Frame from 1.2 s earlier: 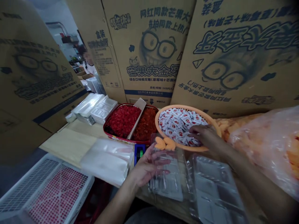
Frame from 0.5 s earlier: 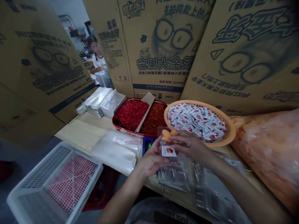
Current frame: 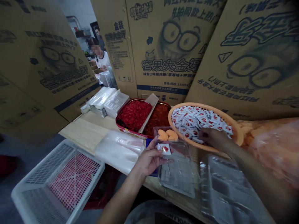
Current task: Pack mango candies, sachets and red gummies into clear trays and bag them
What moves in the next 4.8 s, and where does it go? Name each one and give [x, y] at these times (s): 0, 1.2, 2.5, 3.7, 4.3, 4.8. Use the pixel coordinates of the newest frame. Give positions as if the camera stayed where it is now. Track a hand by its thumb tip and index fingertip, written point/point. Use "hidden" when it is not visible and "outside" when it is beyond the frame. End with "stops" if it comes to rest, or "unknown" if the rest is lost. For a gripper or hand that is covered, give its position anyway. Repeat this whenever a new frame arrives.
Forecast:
clear plastic tray: [171, 153] [152, 143] [126, 139] [129, 137] stops
white sachet with red print: [164, 149] [148, 145] [122, 141] [125, 137] stops
white sachet with red print: hidden [160, 140] [131, 136] [133, 132] stops
red gummy: hidden hidden [130, 145] [136, 147] stops
left hand: [163, 153]/[160, 136] [148, 147]/[141, 133] [121, 143]/[119, 133] [125, 139]/[121, 129] stops
right hand: [200, 137]/[199, 138] [167, 136]/[170, 138] [130, 147]/[128, 148] [133, 143]/[131, 141] [156, 133]/[154, 132] [147, 130]/[146, 131]

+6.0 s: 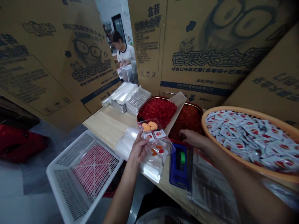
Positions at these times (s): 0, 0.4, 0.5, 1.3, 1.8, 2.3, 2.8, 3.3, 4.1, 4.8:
clear plastic tray: [155, 138] [155, 138] [155, 137] [161, 149] [176, 161] [172, 161] [169, 163] [168, 162] [169, 163] [189, 167]
white sachet with red print: [149, 137] [148, 137] [149, 137] [155, 146] [166, 156] [164, 154] [162, 157] [161, 156] [160, 159] [181, 159]
white sachet with red print: [159, 134] [159, 135] [160, 135] [170, 145] [185, 158] [181, 156] [178, 158] [176, 157] [175, 159] [199, 164]
red gummy: [161, 151] [161, 152] [161, 152] [170, 168] [183, 184] [177, 182] [174, 184] [172, 181] [171, 183] [189, 186]
orange gummy: [154, 152] [154, 154] [154, 153] [159, 167] [169, 182] [165, 179] [164, 180] [163, 178] [160, 180] [178, 180]
orange gummy: hidden hidden hidden [180, 166] [196, 182] [189, 179] [185, 181] [182, 180] [182, 182] [203, 191]
clear plastic lid: [213, 185] [213, 185] [213, 185] [213, 185] [213, 185] [213, 185] [211, 185] [215, 185] [173, 160] [191, 164]
left hand: [150, 139]/[144, 127] [150, 139]/[144, 128] [150, 140]/[145, 128] [156, 150]/[152, 135] [168, 162]/[163, 143] [164, 160]/[158, 142] [162, 161]/[156, 142] [159, 156]/[156, 142] [158, 156]/[155, 143] [151, 144]/[154, 141]
right hand: [184, 141]/[179, 138] [182, 136]/[179, 135] [181, 137]/[178, 136] [179, 159]/[177, 159] [229, 173]/[219, 169] [204, 155]/[201, 149] [207, 155]/[204, 150] [197, 149]/[191, 153] [170, 135]/[171, 129] unknown

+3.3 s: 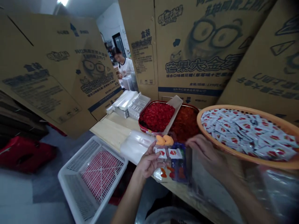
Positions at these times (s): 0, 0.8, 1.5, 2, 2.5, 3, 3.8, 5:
clear plastic tray: [167, 158] [169, 160] [187, 161] [201, 161] [199, 158] [199, 145] [186, 126] [165, 149]
white sachet with red print: [161, 153] [160, 156] [178, 154] [191, 153] [191, 149] [190, 137] [179, 122] [158, 143]
white sachet with red print: [175, 153] [174, 155] [194, 157] [210, 159] [209, 156] [207, 147] [191, 131] [172, 146]
red gummy: [172, 175] [171, 176] [187, 177] [199, 178] [196, 175] [188, 157] [171, 137] [160, 163]
orange gummy: [164, 173] [161, 174] [177, 173] [187, 172] [185, 167] [179, 150] [166, 130] [151, 159]
orange gummy: [181, 173] [181, 175] [199, 180] [213, 185] [209, 180] [200, 165] [180, 144] [171, 167]
clear plastic lid: [206, 171] [173, 156] [188, 158] [200, 159] [199, 157] [199, 144] [187, 124] [164, 148]
clear plastic bag: [136, 148] [136, 148] [136, 148] [136, 148] [146, 154] [150, 154] [153, 155] [152, 177]
left hand: [159, 153]/[156, 141] [158, 153]/[156, 142] [153, 144]/[156, 141] [151, 144]/[152, 145] [152, 145]/[152, 139] [151, 140]/[148, 143] [156, 150]/[152, 146] [155, 141]/[155, 138]
right hand: [189, 142]/[186, 147] [168, 134]/[169, 129] unknown

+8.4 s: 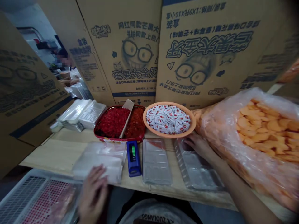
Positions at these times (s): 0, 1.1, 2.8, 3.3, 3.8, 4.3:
clear plastic tray: [197, 164] [198, 168] [200, 161] [190, 159] [184, 155] [188, 160]
orange mango candy: hidden hidden hidden [189, 136] [183, 135] [188, 137]
left hand: [119, 185]/[123, 179] [201, 173]/[189, 155] [210, 164]/[191, 141] [200, 159]/[183, 139] [190, 157]/[175, 137] [197, 160]/[183, 141]
right hand: [186, 141]/[183, 140] [214, 133]/[210, 129] unknown

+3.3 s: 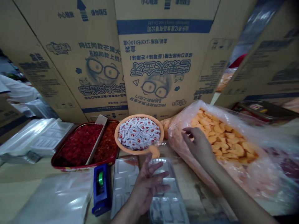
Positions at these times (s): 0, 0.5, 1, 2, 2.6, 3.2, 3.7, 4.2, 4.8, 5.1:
clear plastic tray: [158, 176] [153, 172] [155, 178] [128, 175] [116, 175] [109, 167] [104, 168] [92, 173] [79, 174] [73, 178]
orange mango candy: [154, 151] [150, 150] [153, 153] [120, 157] [107, 156] [96, 154] [91, 156] [79, 160] [60, 167] [54, 172]
orange mango candy: hidden hidden [198, 128] [132, 154] [115, 154] [104, 150] [99, 151] [88, 155] [70, 159] [65, 164]
white sachet with red print: hidden hidden hidden hidden hidden [105, 163] [94, 168] [82, 173] [68, 178] [61, 183]
white sachet with red print: hidden hidden hidden hidden hidden hidden hidden hidden [88, 160] [82, 168]
left hand: [162, 178]/[151, 155] [154, 176]/[145, 152] [158, 180]/[150, 157] [121, 182]/[119, 160] [106, 182]/[105, 160] [102, 181]/[98, 157] [94, 183]/[91, 158] [82, 186]/[80, 163] [69, 190]/[63, 170] [60, 197]/[58, 176]
right hand: [184, 132]/[182, 131] [197, 112]/[194, 110] [199, 128]/[200, 125] [137, 145]/[137, 144] [135, 143]/[135, 142] [107, 157]/[110, 160] [139, 142]/[139, 140] [141, 143]/[140, 144] [85, 159]/[91, 158] [82, 162]/[87, 159]

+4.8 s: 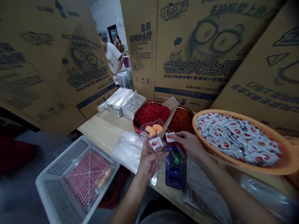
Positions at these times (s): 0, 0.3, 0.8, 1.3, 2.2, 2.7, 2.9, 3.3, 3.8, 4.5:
clear plastic tray: [161, 144] [154, 144] [143, 144] [148, 142] [148, 142] [147, 141] stops
orange mango candy: [150, 131] [144, 132] [133, 133] [137, 131] stops
orange mango candy: [158, 129] [152, 130] [140, 130] [144, 129] stops
white sachet with red print: [156, 143] [149, 144] [136, 143] [141, 142] stops
white sachet with red print: [171, 137] [160, 140] [147, 139] [151, 138] stops
orange gummy: hidden hidden hidden hidden [175, 134] [159, 148] [159, 148] [158, 147] [158, 148] hidden
orange gummy: hidden hidden hidden hidden hidden hidden hidden hidden [177, 137] [142, 153]
left hand: [162, 154]/[148, 134] [153, 155]/[143, 136] [140, 153]/[131, 137] [144, 151]/[136, 135] [145, 151]/[136, 134] [145, 150]/[137, 134] [144, 149]/[137, 134] [142, 148]/[137, 134] [143, 148]/[137, 134] [139, 141]/[138, 133]
right hand: [170, 135]/[172, 137] [162, 135]/[164, 135] [161, 124]/[159, 125] [174, 139]/[171, 136] [173, 130]/[173, 130] [160, 147]/[157, 145] [173, 134]/[171, 132] [175, 136]/[174, 136] [173, 133]/[173, 131] [151, 150]/[144, 146]

